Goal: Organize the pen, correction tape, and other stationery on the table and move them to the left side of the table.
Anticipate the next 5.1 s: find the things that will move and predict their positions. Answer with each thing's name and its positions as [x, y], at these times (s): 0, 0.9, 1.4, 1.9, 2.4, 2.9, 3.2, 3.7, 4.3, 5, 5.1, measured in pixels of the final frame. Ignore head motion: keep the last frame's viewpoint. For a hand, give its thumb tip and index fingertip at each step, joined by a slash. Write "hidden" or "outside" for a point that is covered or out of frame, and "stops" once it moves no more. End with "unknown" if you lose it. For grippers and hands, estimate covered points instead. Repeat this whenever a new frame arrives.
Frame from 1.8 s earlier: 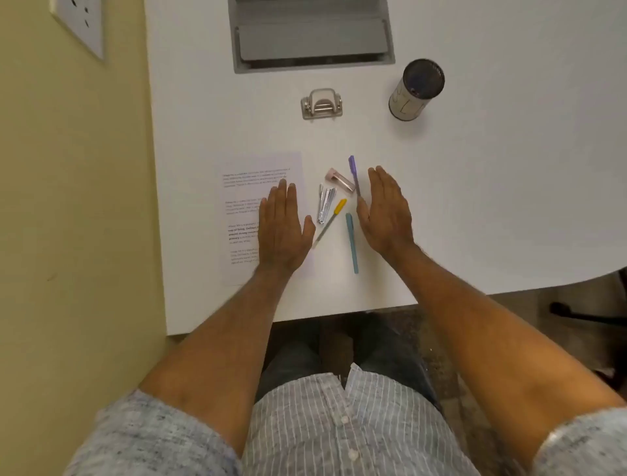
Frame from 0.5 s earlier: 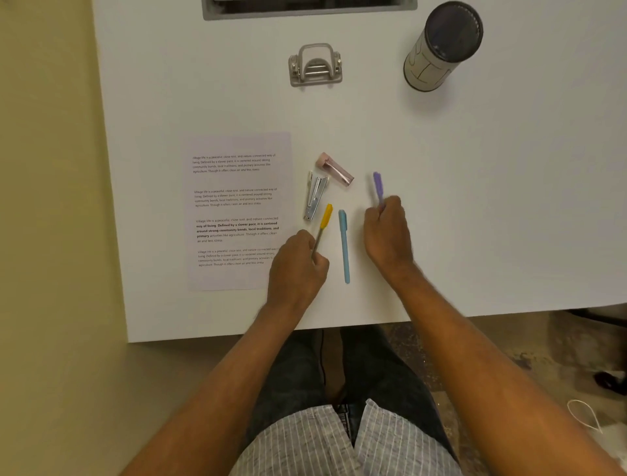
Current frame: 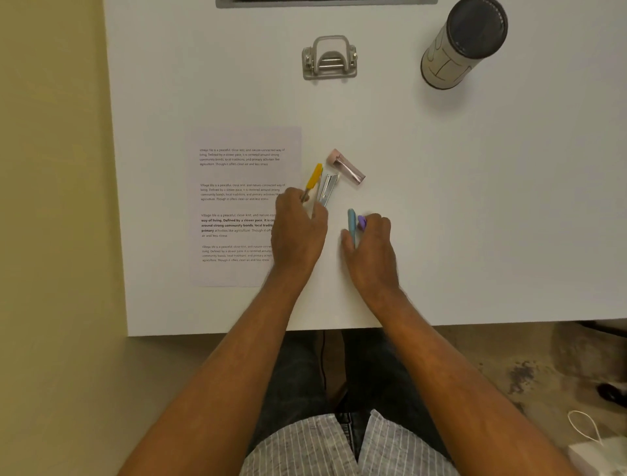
yellow-capped pen: [307, 190] [304, 171] [266, 159] [153, 117] [130, 102] [128, 103] [130, 105] [131, 104] [130, 107] [130, 114] [130, 114]
purple-capped pen: [363, 226] [359, 155] [330, 146] [268, 127] [205, 108] [152, 92] [152, 94] [159, 98] [162, 128] stops
light blue pen: [354, 236] [358, 164] [330, 154] [202, 139] [154, 94] [146, 110] [137, 114] [141, 117] [144, 131] stops
small silver stapler: [324, 192] [314, 179] [279, 158] [170, 115] [141, 99] [135, 99] [134, 96] [134, 97] [133, 106] stops
pink and clear correction tape: [346, 167] [342, 164] [320, 142] [190, 116] [144, 96] [148, 90] [148, 98] stops
left hand: [318, 201]/[307, 200] [316, 182]/[307, 187] [278, 173]/[282, 167] [164, 129]/[174, 121] [133, 112]/[141, 104] [130, 102]/[132, 103] [141, 105]/[122, 96] [149, 122]/[118, 95] [134, 120]/[108, 96] [263, 203]/[214, 182] [264, 203]/[215, 183]
right hand: [346, 232]/[359, 223] [341, 171]/[354, 154] [322, 150]/[324, 152] [189, 107]/[176, 117] [143, 115]/[142, 104] [140, 100]/[155, 96] [148, 104]/[154, 100] [157, 113]/[163, 107] [165, 102]/[171, 85] [253, 142]/[251, 117] [251, 148]/[253, 119]

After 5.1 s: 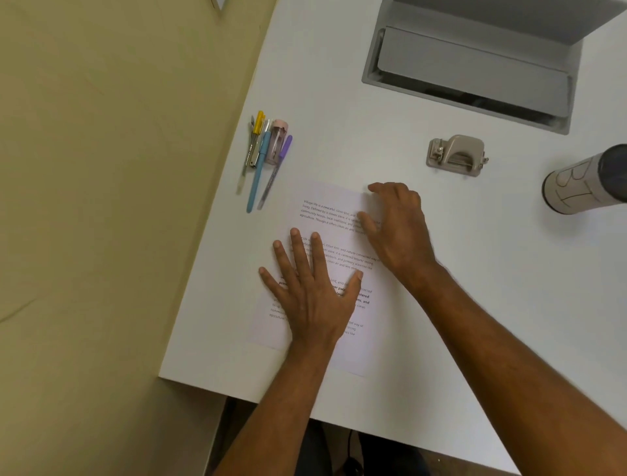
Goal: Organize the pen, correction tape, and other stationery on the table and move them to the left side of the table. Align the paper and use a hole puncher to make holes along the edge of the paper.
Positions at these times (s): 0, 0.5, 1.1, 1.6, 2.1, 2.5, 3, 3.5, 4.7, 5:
printed paper sheets: [326, 273] [330, 272] [331, 271] [339, 272] [394, 279] [430, 277] [443, 270] [444, 259] [447, 231] [447, 230]
left hand: [356, 273]/[310, 237] [358, 271]/[309, 236] [358, 269]/[309, 235] [355, 273]/[304, 239] [350, 266]/[300, 235] [353, 258]/[333, 242] [363, 253]/[375, 256] [361, 234]/[376, 237] [475, 130]/[464, 122] [478, 140]/[471, 140]
right hand: [361, 215]/[371, 188] [349, 206]/[371, 190] [372, 202]/[371, 200] [389, 214]/[387, 216] [469, 262]/[462, 264] [510, 294]/[504, 291] [515, 304]/[509, 300] [517, 278]/[505, 275] [516, 247]/[507, 249] [515, 247]/[506, 247]

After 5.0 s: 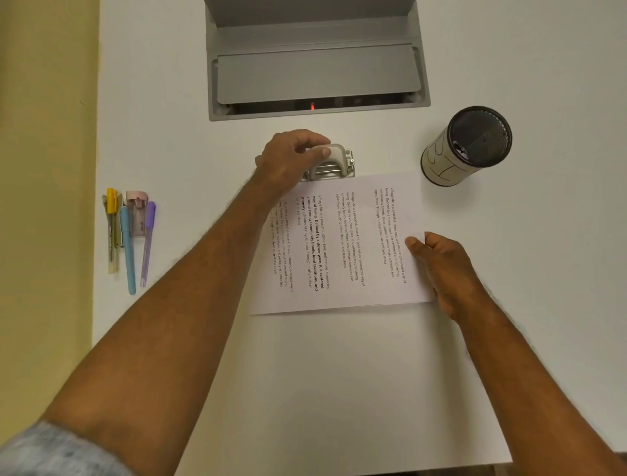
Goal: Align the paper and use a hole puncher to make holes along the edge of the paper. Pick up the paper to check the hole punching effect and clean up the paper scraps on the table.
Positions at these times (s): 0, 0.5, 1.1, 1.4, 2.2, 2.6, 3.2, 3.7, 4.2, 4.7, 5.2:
printed paper sheets: [339, 243] [338, 235] [333, 225] [333, 226] [334, 226] [334, 224] [334, 225] [334, 225] [332, 234] [335, 248] [329, 297]
left hand: [330, 148]/[329, 148] [332, 146]/[330, 145] [332, 146]/[331, 144] [329, 141]/[329, 147] [327, 140]/[325, 141] [327, 139]/[327, 140] [327, 139]/[326, 142] [332, 139]/[331, 148] [333, 140]/[331, 146] [292, 132]/[293, 132] [290, 231]/[291, 232]
right hand: [408, 239]/[400, 242] [406, 230]/[396, 230] [403, 221]/[394, 227] [404, 221]/[396, 228] [404, 220]/[395, 226] [405, 219]/[396, 224] [404, 219]/[395, 222] [404, 220]/[396, 223] [404, 229]/[395, 232] [403, 242]/[394, 243] [391, 256]/[384, 262]

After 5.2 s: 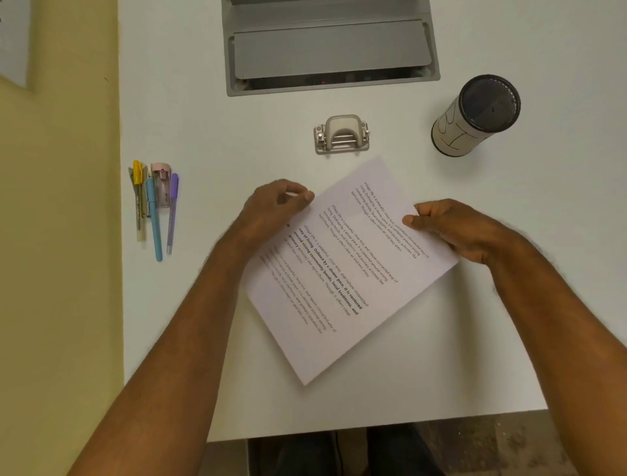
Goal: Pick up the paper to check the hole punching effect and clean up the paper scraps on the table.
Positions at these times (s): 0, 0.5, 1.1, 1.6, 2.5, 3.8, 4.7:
printed paper sheets: [345, 263] [342, 267] [338, 234] [344, 208] [361, 236] [366, 224] [370, 226]
left hand: [310, 196]/[310, 199] [294, 239]/[302, 247] [285, 243]/[293, 237] [281, 224]/[286, 209] [294, 250]/[294, 235] [307, 247]/[295, 221] [307, 245]/[299, 220]
right hand: [404, 221]/[397, 229] [400, 200]/[393, 212] [384, 231]/[377, 224] [405, 218]/[400, 199] [423, 246]/[433, 220] [425, 241]/[437, 220] [405, 243]/[424, 209]

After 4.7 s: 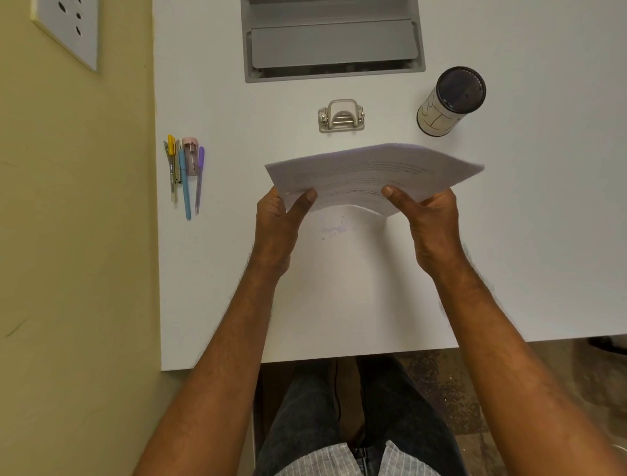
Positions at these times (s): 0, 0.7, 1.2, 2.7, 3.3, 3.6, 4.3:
printed paper sheets: [361, 179] [358, 176] [353, 188] [359, 181] [317, 206] [298, 236] [231, 241]
left hand: [312, 194]/[307, 174] [307, 185]/[307, 171] [291, 187]/[304, 186] [291, 192]/[298, 178] [262, 213]/[271, 204] [254, 239]/[259, 229] [191, 249]/[199, 240]
right hand: [386, 191]/[399, 164] [390, 188]/[401, 162] [398, 189]/[402, 181] [400, 198]/[400, 179] [366, 211]/[361, 197] [342, 236]/[337, 222] [301, 276]/[304, 246]

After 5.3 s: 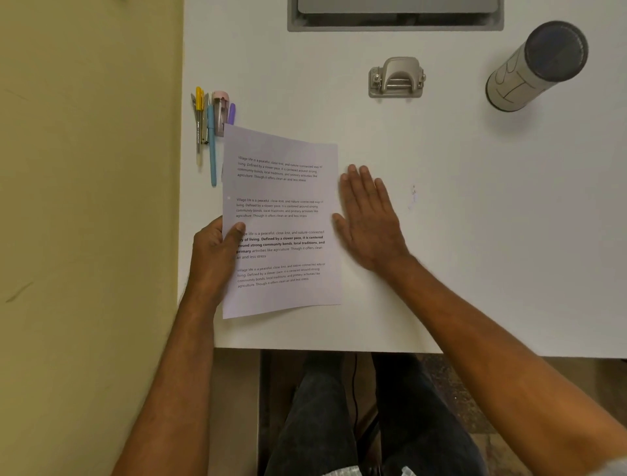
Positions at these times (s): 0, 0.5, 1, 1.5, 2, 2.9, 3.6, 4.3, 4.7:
printed paper sheets: [282, 221] [297, 219] [305, 217] [305, 215] [314, 212] [306, 211] [304, 210] [309, 208] [309, 208]
left hand: [241, 224]/[248, 217] [255, 220]/[262, 212] [261, 217]/[268, 209] [265, 220]/[271, 213] [272, 216]/[277, 208] [247, 205]/[248, 214] [250, 207]/[245, 214] [299, 205]/[291, 199] [407, 186]/[401, 156]
right hand: [341, 209]/[353, 174] [399, 191]/[418, 157] [389, 214]/[399, 178] [409, 188]/[419, 157] [371, 214]/[368, 206] [366, 213]/[365, 202] [362, 214]/[364, 205] [405, 208]/[403, 197] [433, 193]/[450, 164]

